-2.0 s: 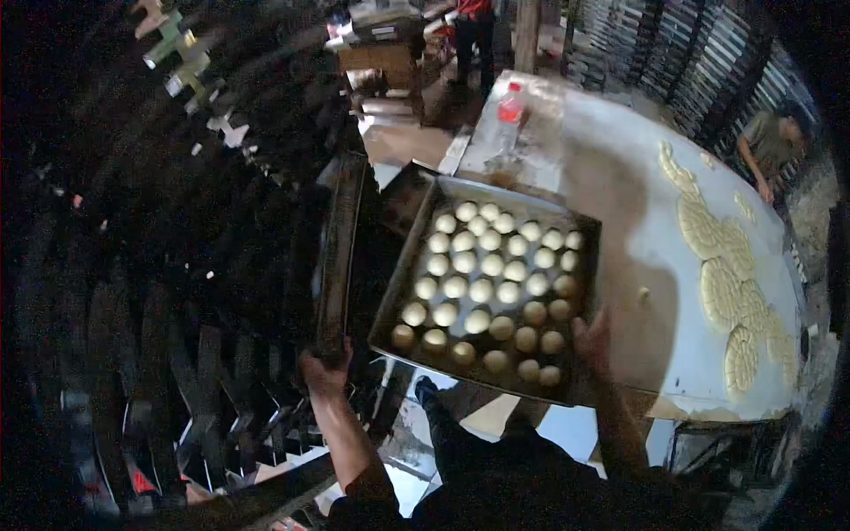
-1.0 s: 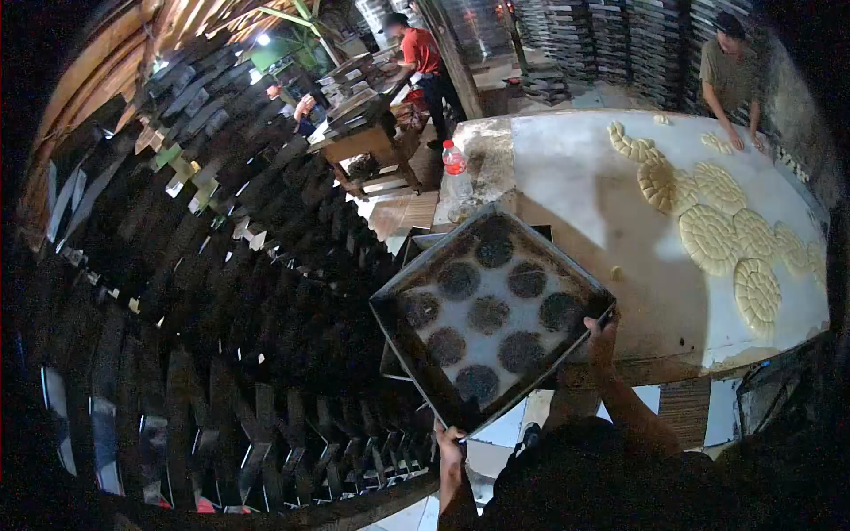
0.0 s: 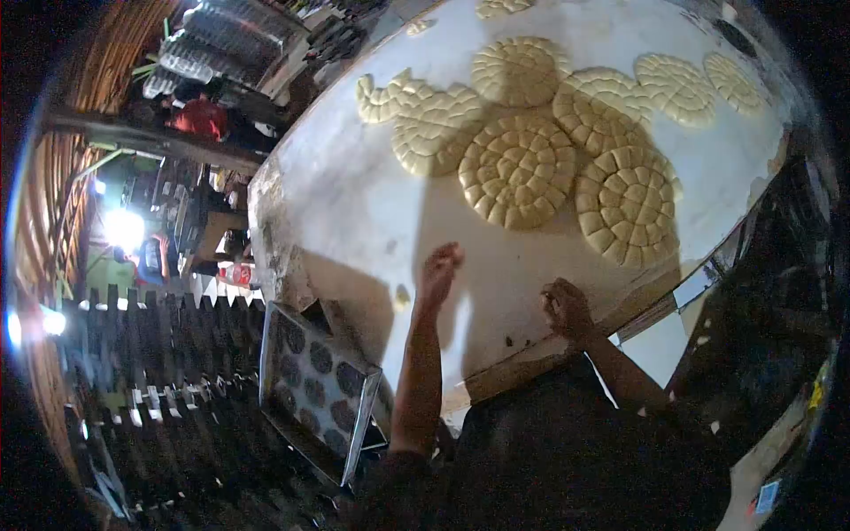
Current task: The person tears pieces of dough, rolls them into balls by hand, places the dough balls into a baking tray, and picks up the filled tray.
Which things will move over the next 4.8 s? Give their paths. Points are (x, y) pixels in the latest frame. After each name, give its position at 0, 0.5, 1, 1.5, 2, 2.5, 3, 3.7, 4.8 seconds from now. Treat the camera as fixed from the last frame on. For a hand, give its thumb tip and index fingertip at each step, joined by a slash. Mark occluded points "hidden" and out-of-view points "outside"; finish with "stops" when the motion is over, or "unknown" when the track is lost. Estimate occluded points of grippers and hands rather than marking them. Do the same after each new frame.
pale dough ball: hidden (462, 195) (438, 278) (426, 362) (421, 331) (428, 320) (426, 325) (334, 461) hidden
pale dough ball: hidden hidden hidden (497, 313) (561, 266) (539, 267) (539, 259) (340, 439) hidden
left hand: (454, 255)/(456, 248) (476, 184)/(474, 184) (449, 280)/(447, 274) (426, 363)/(419, 362) (443, 315)/(429, 314) (433, 313)/(431, 306) (430, 317)/(427, 311) (339, 464)/(332, 455) (516, 205)/(508, 207)
right hand: (546, 298)/(547, 295) (540, 295)/(544, 282) (537, 300)/(541, 294) (486, 328)/(492, 313) (524, 268)/(537, 264) (514, 269)/(512, 262) (506, 265)/(509, 262) (325, 465)/(314, 455) (563, 276)/(569, 273)

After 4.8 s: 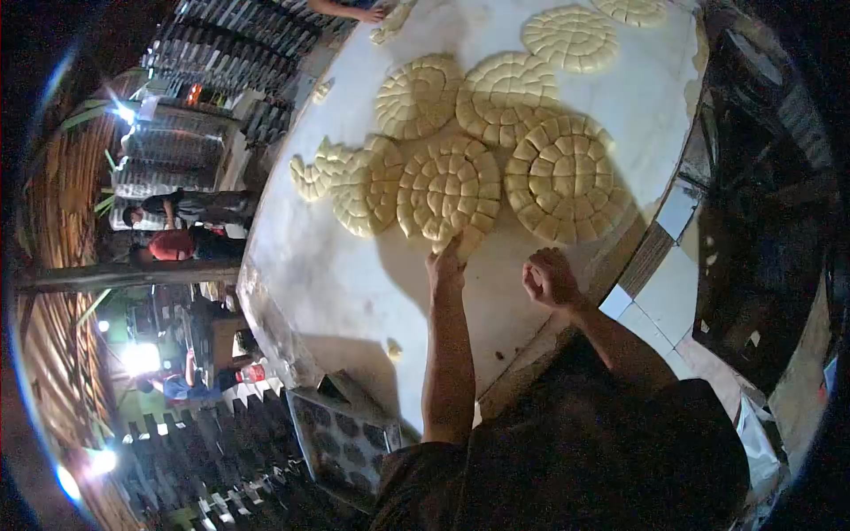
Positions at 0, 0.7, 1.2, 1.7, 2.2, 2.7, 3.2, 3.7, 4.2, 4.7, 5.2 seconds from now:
pale dough ball: (449, 247) (446, 388) (425, 393) (423, 385) (421, 384) (424, 446) (382, 475) stops
pale dough ball: hidden (473, 355) (543, 278) (531, 271) (515, 256) (515, 297) (386, 462) stops
pale dough ball: hidden hidden hidden hidden hidden hidden hidden hidden (400, 234) (432, 371) (428, 395)
pale dough ball: hidden hidden hidden hidden hidden hidden hidden hidden hidden (456, 364) (540, 299)
left hand: (457, 229)/(453, 233) (436, 396)/(440, 385) (434, 379)/(425, 380) (407, 377)/(410, 369) (414, 373)/(412, 370) (415, 466)/(402, 456) (377, 486)/(358, 481) (413, 247)/(413, 239) (413, 218)/(409, 222) (435, 369)/(428, 359) (441, 385)/(425, 382)
right hand: (527, 277)/(531, 272) (459, 383)/(462, 366) (520, 295)/(524, 284) (509, 285)/(503, 275) (480, 270)/(478, 263) (485, 323)/(493, 315) (367, 469)/(362, 465) (509, 286)/(515, 281) (497, 272)/(503, 268) (445, 370)/(454, 353) (531, 305)/(534, 291)

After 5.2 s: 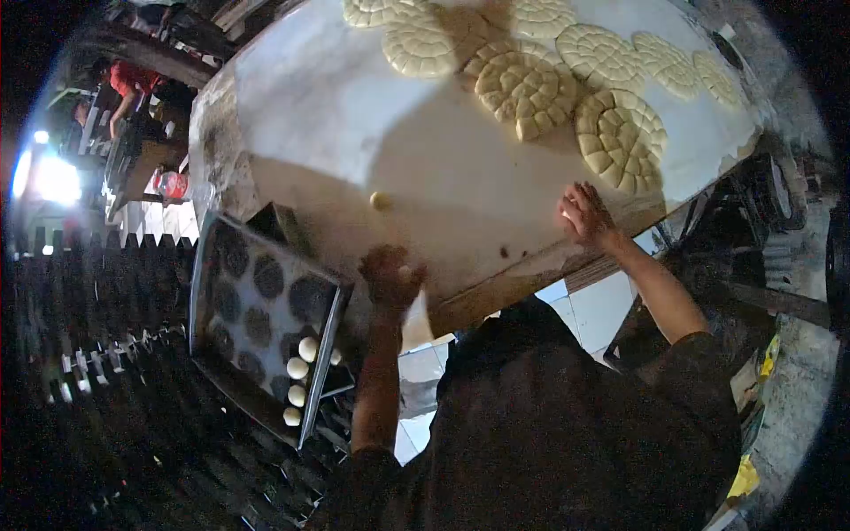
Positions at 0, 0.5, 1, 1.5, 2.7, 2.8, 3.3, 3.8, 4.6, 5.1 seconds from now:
pale dough ball: (401, 272) (395, 258) (425, 282) (398, 302) (384, 265) (399, 233) (388, 238) (302, 314) (312, 319) (312, 319)
pale dough ball: (571, 216) (554, 192) (459, 191) (420, 279) (518, 189) (485, 201) (488, 174) (399, 260) (319, 290) (319, 290)
left hand: (423, 264)/(404, 254) (419, 237)/(411, 234) (431, 266)/(423, 258) (398, 306)/(388, 290) (399, 241)/(382, 238) (412, 209)/(394, 207) (392, 222)/(387, 215) (303, 330)/(280, 318) (518, 148)/(504, 133) (522, 127)/(530, 137)
right hand: (560, 218)/(568, 207) (548, 180)/(546, 173) (439, 193)/(440, 191) (392, 299)/(399, 291) (499, 196)/(501, 182) (462, 204)/(468, 189) (460, 167)/(463, 163) (364, 280)/(363, 269) (552, 153)/(546, 155) (543, 120)/(535, 124)

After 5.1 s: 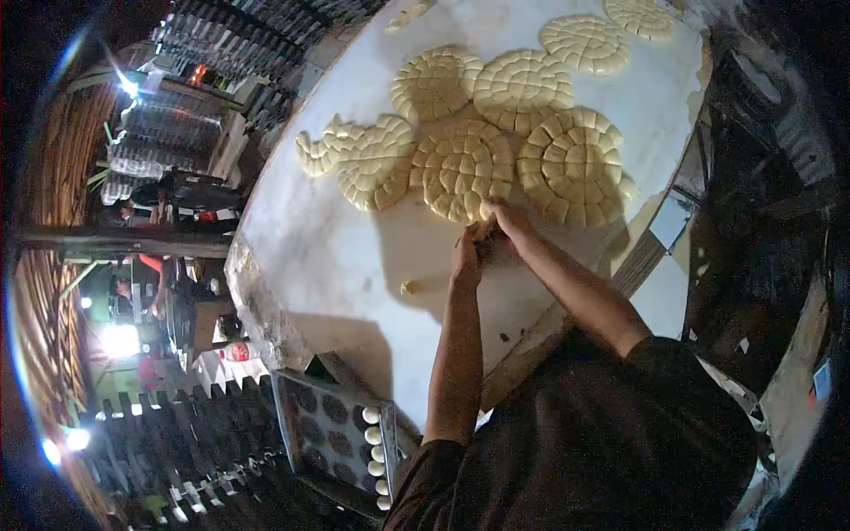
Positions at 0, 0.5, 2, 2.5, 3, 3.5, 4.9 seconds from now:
pale dough ball: (475, 228) (440, 356) (403, 345) (418, 459) (468, 408) (352, 430) (353, 428)
pale dough ball: (487, 211) (489, 302) (499, 238) (439, 331) (448, 354) (444, 327) (350, 409)
left hand: (472, 220)/(486, 222) (441, 356)/(440, 351) (398, 332)/(395, 330) (388, 444)/(370, 432) (475, 409)/(467, 396) (354, 433)/(340, 425) (443, 209)/(428, 212)
right hand: (487, 203)/(486, 205) (481, 316)/(492, 298) (467, 245)/(471, 240) (401, 356)/(405, 353) (415, 374)/(419, 380) (415, 352)/(415, 348) (521, 242)/(524, 235)

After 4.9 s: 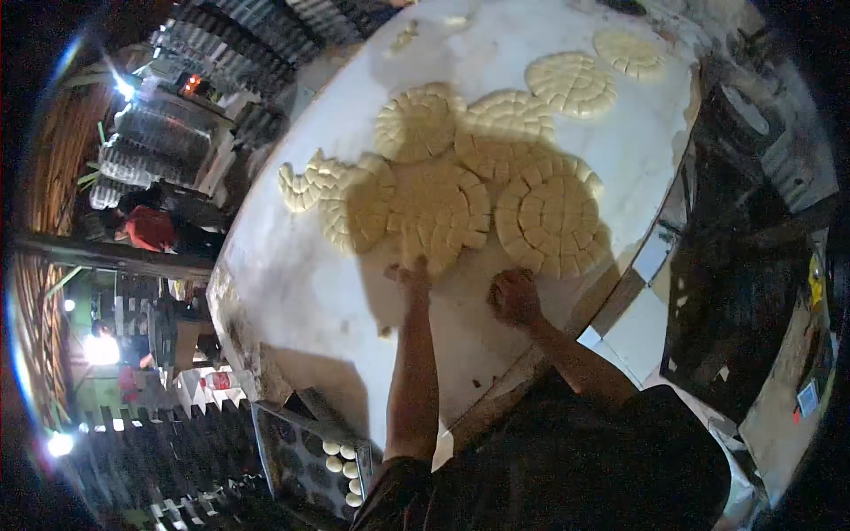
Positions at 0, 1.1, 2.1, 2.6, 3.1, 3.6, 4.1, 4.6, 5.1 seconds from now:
pale dough ball: (413, 263) (392, 401) (385, 390) (360, 481) (334, 495) stops
pale dough ball: hidden (502, 311) (457, 298) (417, 379) (334, 481) stops
pale dough ball: hidden hidden hidden hidden hidden (412, 237) (403, 276) (404, 411) (385, 392)
pale dough ball: hidden hidden hidden hidden hidden hidden hidden (454, 372) (484, 306)
left hand: (419, 256)/(404, 257) (404, 397)/(392, 396) (378, 389)/(372, 386) (346, 504)/(330, 498) (321, 502)/(302, 501) (406, 238)/(398, 241) (403, 276)/(383, 282) (407, 413)/(403, 407) (402, 377)/(388, 380)
right hand: (494, 296)/(497, 289) (480, 328)/(484, 316) (427, 312)/(429, 305) (403, 408)/(395, 399) (349, 477)/(342, 470) (481, 323)/(483, 318) (467, 317)/(474, 312) (436, 392)/(444, 372) (462, 327)/(463, 307)

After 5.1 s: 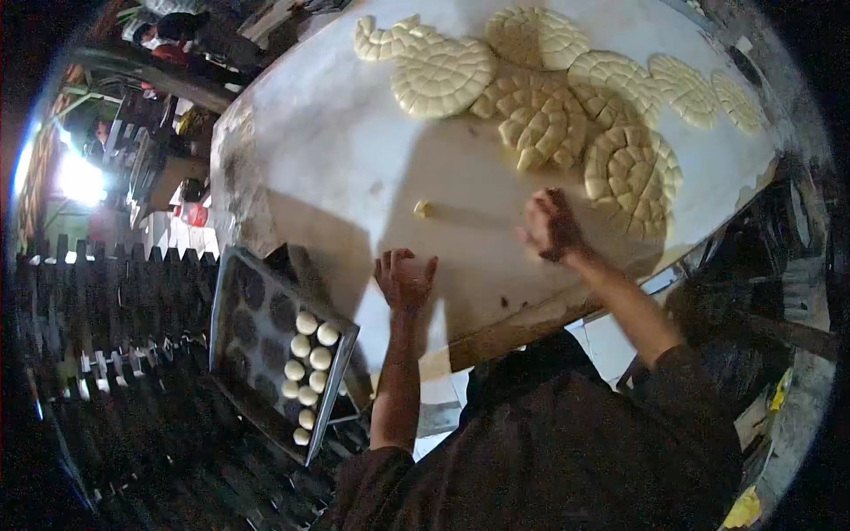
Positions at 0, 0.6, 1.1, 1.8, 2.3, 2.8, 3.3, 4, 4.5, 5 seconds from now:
pale dough ball: (405, 276) (415, 275) (400, 267) (284, 424) (286, 422) (286, 422) (286, 422) (286, 422) hidden hidden
pale dough ball: (542, 227) (508, 239) (513, 213) (286, 410) (292, 405) (292, 405) (292, 405) (292, 405) hidden hidden
pale dough ball: hidden hidden hidden hidden hidden (513, 126) (450, 242) (404, 340) (429, 329) (403, 316)
pale dough ball: hidden hidden hidden hidden hidden hidden hidden (561, 272) (540, 269) (535, 229)
left hand: (434, 264)/(417, 262) (421, 268)/(410, 257) (408, 264)/(405, 256) (287, 428)/(276, 417) (434, 320)/(421, 302) (533, 132)/(519, 119) (464, 247)/(457, 237) (419, 327)/(402, 315) (446, 308)/(440, 298) (399, 289)/(405, 284)
right hand: (525, 235)/(533, 215) (498, 233)/(498, 227) (487, 217)/(489, 213) (278, 434)/(264, 426) (485, 245)/(494, 241) (561, 223)/(567, 220) (524, 250)/(528, 251) (540, 274)/(550, 261) (522, 276)/(519, 263) (506, 231)/(505, 225)

